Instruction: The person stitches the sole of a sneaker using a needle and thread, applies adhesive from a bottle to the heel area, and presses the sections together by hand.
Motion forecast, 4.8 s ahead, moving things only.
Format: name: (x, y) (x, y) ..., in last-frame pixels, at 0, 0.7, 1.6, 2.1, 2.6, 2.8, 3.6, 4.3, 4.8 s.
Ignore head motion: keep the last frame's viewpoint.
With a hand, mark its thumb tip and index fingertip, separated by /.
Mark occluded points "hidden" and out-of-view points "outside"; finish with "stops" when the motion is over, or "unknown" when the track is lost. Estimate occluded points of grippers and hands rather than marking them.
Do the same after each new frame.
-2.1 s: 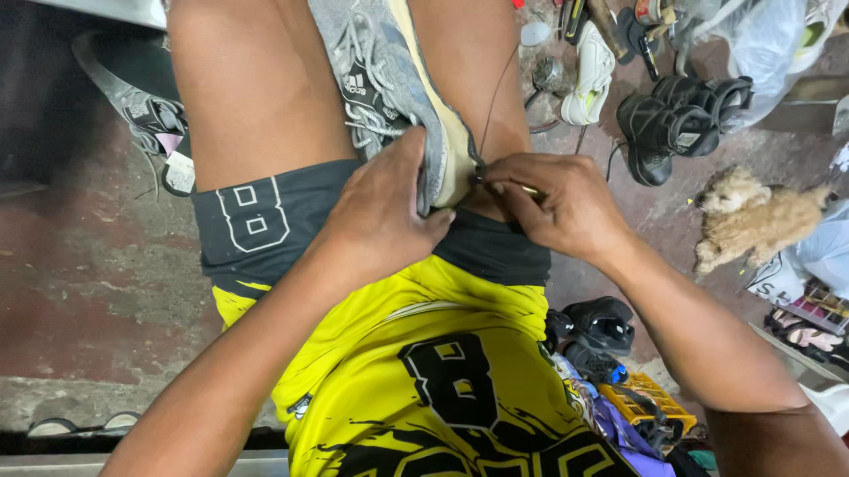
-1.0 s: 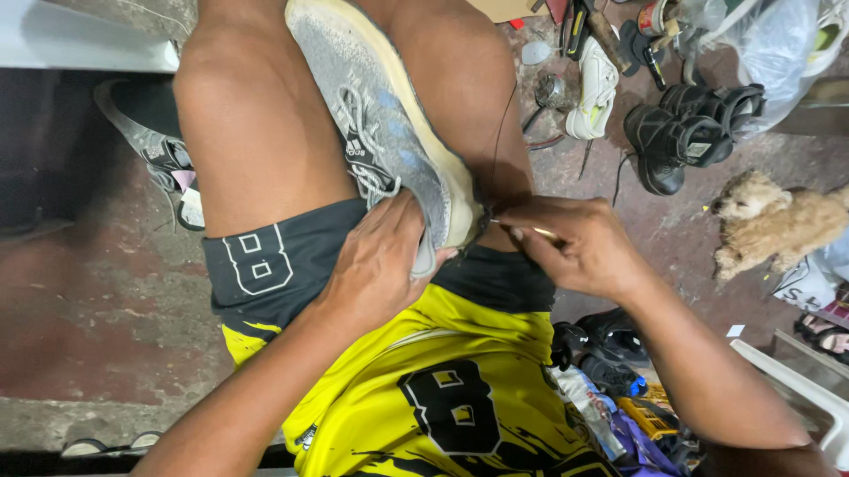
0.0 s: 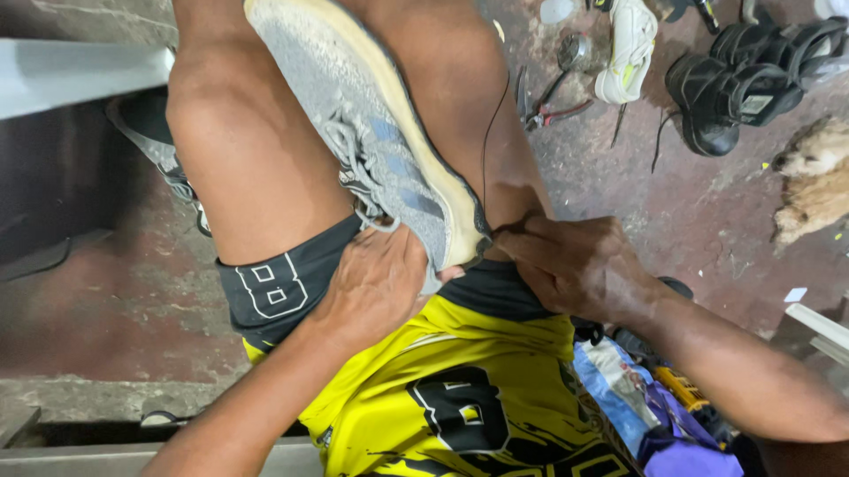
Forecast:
gray knit sneaker with cream sole: (375, 130) (375, 130) (390, 176) (381, 156) (392, 108) (389, 117) (383, 152) stops
stitching awl with yellowish handle: (501, 242) (488, 227) (532, 236) (546, 224) (532, 216) (530, 219) (529, 237) (489, 262) hidden
black sewing thread: (487, 143) (483, 139) (503, 139) (512, 148) (511, 153) (510, 159) (503, 152) (496, 150) (496, 143)
left hand: (430, 286)/(422, 244) (453, 259)/(424, 225) (456, 334)/(423, 265) (429, 292)/(444, 258) (296, 306)/(283, 303) (259, 334)/(230, 306) (373, 224)/(385, 247) (372, 244)/(386, 251) (384, 247)/(399, 252)
right hand: (520, 257)/(501, 241) (501, 235)/(491, 232) (517, 239)/(519, 233) (525, 230)/(534, 231) (516, 224)/(520, 224) (512, 227)/(520, 227) (502, 245)/(503, 233) (488, 268)/(496, 254) (494, 266)/(494, 251)

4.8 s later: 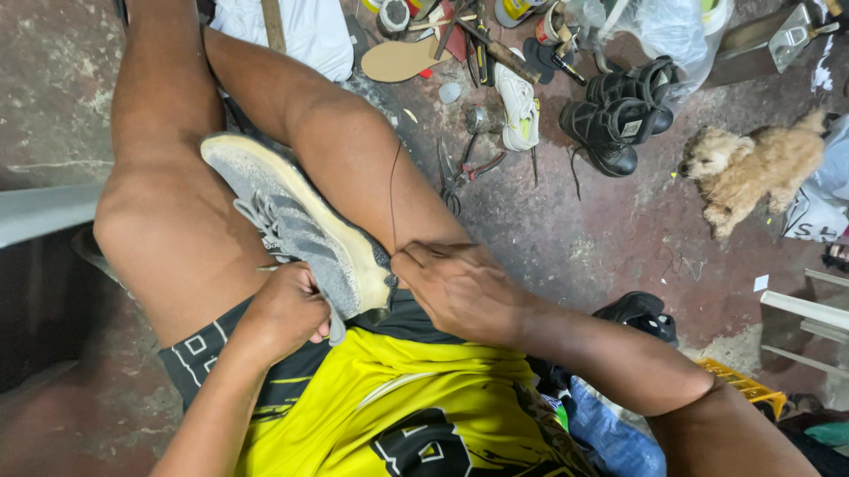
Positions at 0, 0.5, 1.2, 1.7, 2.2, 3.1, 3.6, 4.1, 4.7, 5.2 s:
gray knit sneaker with cream sole: (302, 225) (291, 228) (312, 214) (315, 212) (304, 206) (307, 206) (303, 209) (308, 201) (306, 192) (303, 200)
stitching awl with yellowish handle: hidden hidden (416, 262) (417, 260) (401, 260) (427, 264) (411, 262) (422, 245) (415, 251) (415, 260)
black sewing thread: (391, 192) (385, 187) (392, 188) (399, 190) (387, 187) (396, 191) (390, 197) (412, 174) (401, 186) (395, 196)
left hand: (330, 303)/(345, 304) (320, 298)/(323, 304) (340, 283)/(349, 291) (330, 272)/(329, 260) (399, 276)/(346, 269) (407, 270)/(342, 262) (400, 265)/(347, 253) (405, 268)/(354, 258) (410, 262)/(349, 258) (405, 256)/(352, 260)
right hand: (409, 286)/(405, 274) (413, 287)/(411, 271) (415, 278)/(439, 259) (444, 265)/(438, 260) (406, 267)/(418, 261) (431, 272)/(437, 267) (448, 285)/(422, 264) (432, 254)/(447, 254) (432, 264)/(437, 255) (445, 274)/(424, 258)

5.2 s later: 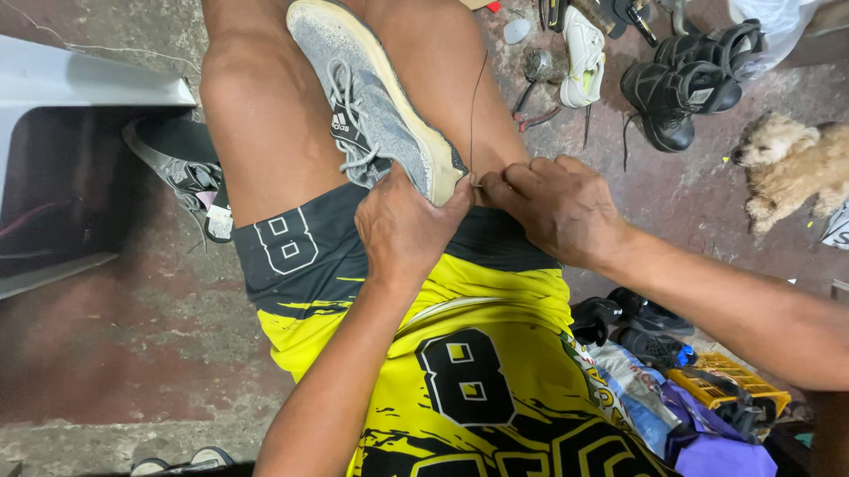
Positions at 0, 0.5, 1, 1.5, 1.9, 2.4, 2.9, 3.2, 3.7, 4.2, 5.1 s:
gray knit sneaker with cream sole: (375, 103) (381, 106) (377, 104) (364, 101) (388, 100) (383, 89) (390, 88) (387, 91) (391, 91) (389, 95) (387, 103)
stitching awl with yellowish handle: (480, 186) (489, 188) (482, 185) (506, 171) (491, 190) (482, 191) (484, 176) (487, 179) (483, 178) (491, 163) (499, 190)
black sewing thread: (472, 113) (481, 113) (478, 118) (460, 117) (465, 115) (459, 112) (462, 114) (461, 114) (464, 114) (472, 98) (490, 128)
left hand: (469, 181)/(413, 178) (477, 182)/(419, 183) (476, 182)/(423, 180) (456, 176)/(397, 159) (412, 204)/(363, 167) (474, 191)/(463, 179) (455, 194)/(448, 181) (479, 198)/(466, 168) (472, 194)/(466, 188) (439, 184)/(438, 172) (457, 219)/(467, 138)
right hand: (509, 205)/(490, 184) (505, 205)/(499, 192) (481, 196)/(500, 198) (512, 181)/(538, 188) (495, 195)/(527, 200) (485, 197)/(509, 194) (486, 188)/(515, 185) (489, 189)/(511, 186) (485, 187)/(512, 187) (461, 190)/(451, 138) (460, 218)/(465, 210)

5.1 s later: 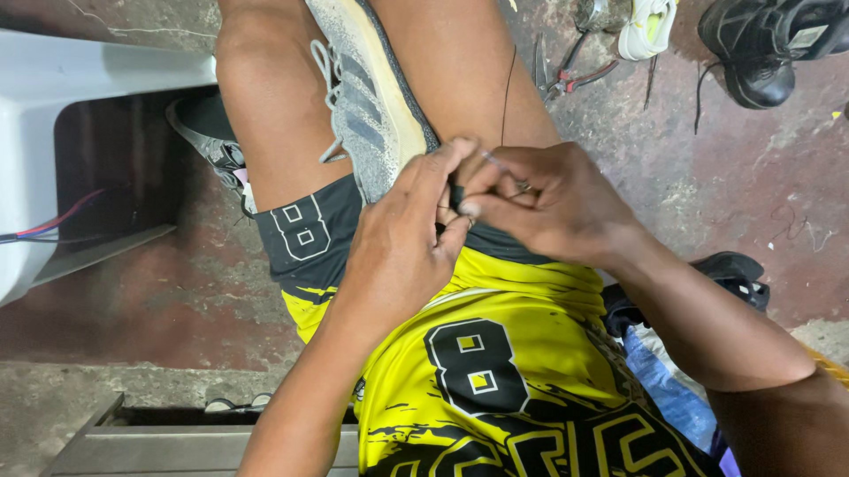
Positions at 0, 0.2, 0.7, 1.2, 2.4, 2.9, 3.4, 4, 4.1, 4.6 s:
gray knit sneaker with cream sole: (375, 95) (365, 91) (363, 89) (369, 87) (414, 129) (412, 125) (413, 123) (406, 135) (402, 131) (406, 139)
stitching awl with yellowish handle: (517, 182) (486, 182) hidden hidden (538, 194) (534, 197) (528, 195) (517, 209) (516, 203) (525, 207)
black sewing thread: (505, 113) (505, 99) (515, 127) (510, 126) (538, 117) (532, 120) (532, 117) (535, 127) (526, 126) (528, 127)
left hand: (461, 223)/(469, 136) (458, 219)/(448, 120) (465, 222)/(448, 115) (465, 212)/(439, 105) (444, 199)/(435, 200) (365, 185)/(375, 195) (361, 186)/(374, 208) (306, 214)/(268, 257) (293, 222)/(272, 258) (415, 209)/(410, 192)
right hand: (471, 213)/(478, 204) (465, 189)/(478, 175) (733, 71)/(730, 41) (489, 197)/(475, 159) (474, 220)/(502, 153) (471, 217)/(501, 156) (470, 220)/(499, 158) (453, 228)/(477, 168) (453, 227)/(479, 168) (462, 231)/(488, 170)

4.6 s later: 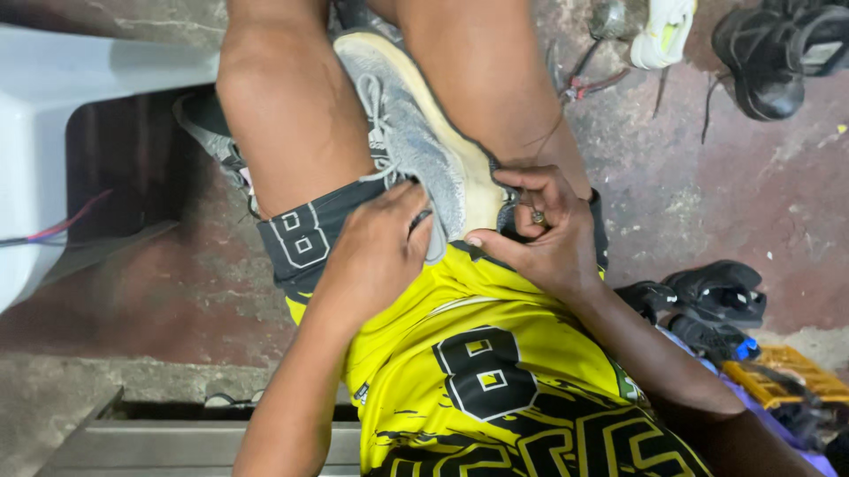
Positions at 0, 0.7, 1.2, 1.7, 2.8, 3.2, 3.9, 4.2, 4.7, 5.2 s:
gray knit sneaker with cream sole: (422, 143) (423, 144) (430, 143) (429, 140) (414, 138) (419, 143) (414, 143) (408, 153) stops
stitching awl with yellowish handle: (537, 216) (566, 215) (587, 214) (568, 213) (545, 128) (547, 184) (525, 211) (518, 215) (504, 209) (501, 214)
black sewing thread: (547, 139) (540, 159) (542, 203) (561, 136) (507, 177) (548, 140) (533, 145) (527, 150) (523, 148) (531, 150)
left hand: (429, 215)/(425, 198) (418, 214)/(435, 215) (425, 209)/(414, 219) (426, 218)/(431, 213) (416, 215)/(416, 216) (444, 219)/(440, 214) (503, 281)/(458, 215) (504, 270)/(444, 213) (471, 242)/(442, 215) (458, 240)/(438, 219)
right hand: (472, 236)/(501, 177) (520, 257)/(550, 142) (552, 212)/(556, 221) (596, 157)/(585, 181) (522, 131)/(529, 157) (510, 203)/(510, 195) (498, 238)/(498, 221) (487, 241)/(493, 223) (470, 235)/(489, 223) (474, 236)/(484, 224)

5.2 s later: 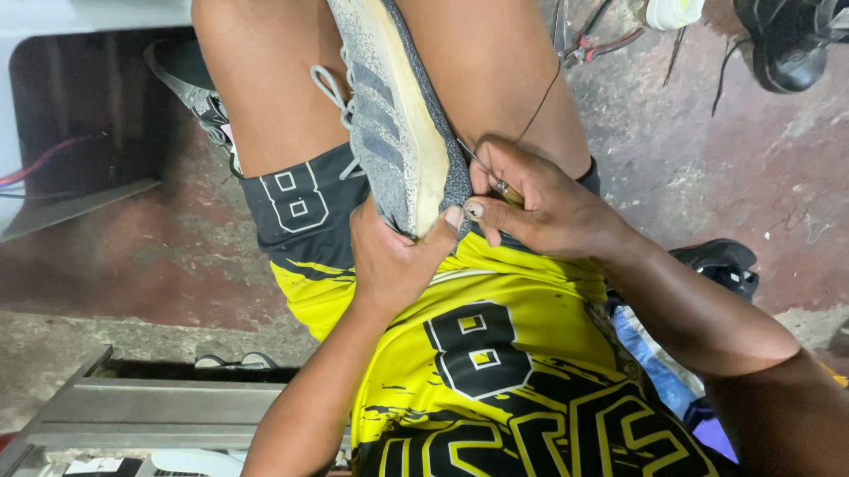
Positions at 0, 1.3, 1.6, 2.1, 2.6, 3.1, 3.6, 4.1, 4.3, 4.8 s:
gray knit sneaker with cream sole: (401, 113) (398, 112) (398, 113) (398, 113) (396, 112) (403, 105) (403, 86) (420, 51) (432, 39) (453, 22)
stitching awl with yellowish handle: (500, 184) (490, 181) (488, 178) (490, 190) (518, 187) (522, 179) (569, 168) (582, 66) hidden hidden
black sewing thread: (536, 114) (537, 106) (540, 105) (550, 107) (552, 110) (565, 91) (541, 113) stops
left hand: (454, 211)/(433, 188) (441, 184)/(439, 173) (444, 181)/(443, 178) (445, 183)/(437, 177) (444, 182)/(436, 171) (452, 176)/(444, 172) (472, 175)/(443, 204) (465, 104)/(447, 118) (442, 79)/(445, 105) (501, 87)/(505, 93)
right hand: (471, 208)/(482, 195) (457, 208)/(475, 188) (453, 204)/(479, 185) (454, 209)/(471, 192) (485, 208)/(490, 203) (492, 188)/(496, 184) (555, 168)/(536, 166) (586, 69)/(571, 65) (540, 52)/(530, 54) outside

